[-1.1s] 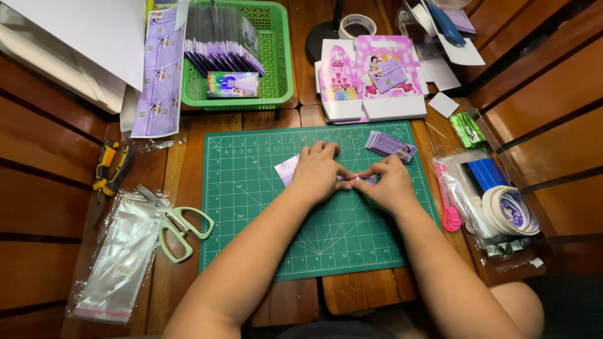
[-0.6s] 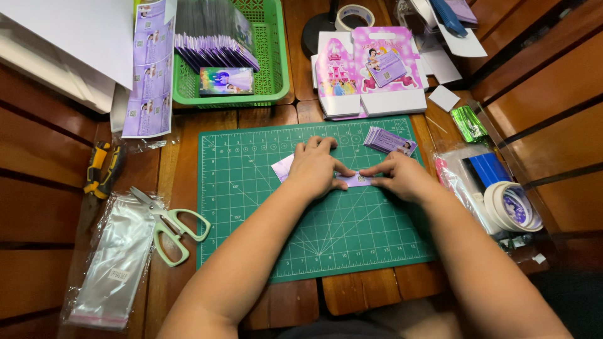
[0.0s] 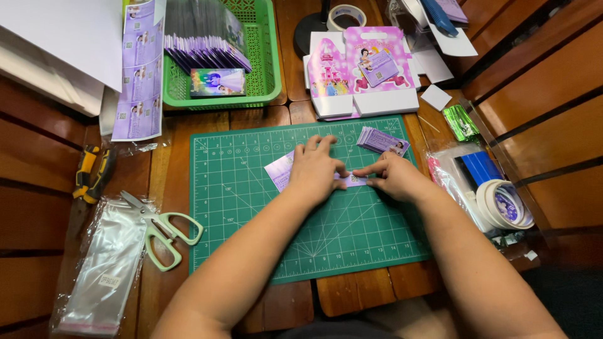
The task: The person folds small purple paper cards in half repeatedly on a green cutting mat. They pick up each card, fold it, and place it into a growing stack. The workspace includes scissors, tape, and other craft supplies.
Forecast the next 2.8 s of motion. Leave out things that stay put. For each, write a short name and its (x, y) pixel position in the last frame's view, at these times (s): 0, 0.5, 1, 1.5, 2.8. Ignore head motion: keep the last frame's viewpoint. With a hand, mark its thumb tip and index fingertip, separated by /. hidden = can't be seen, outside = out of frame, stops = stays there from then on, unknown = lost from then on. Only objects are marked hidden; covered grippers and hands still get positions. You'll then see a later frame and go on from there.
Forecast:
small purple paper card: (353, 180) (347, 180) (348, 189) (346, 194) (398, 132)
small purple paper card: (281, 170) (281, 170) (281, 170) (272, 184) (263, 171)
left hand: (344, 187)/(344, 176) (333, 189)/(331, 171) (313, 173)/(301, 153) (289, 192)/(270, 168) (280, 168)/(272, 169)
right hand: (369, 183)/(358, 172) (367, 187)/(356, 174) (355, 195)/(352, 178) (358, 198)/(361, 165) (402, 134)/(409, 127)

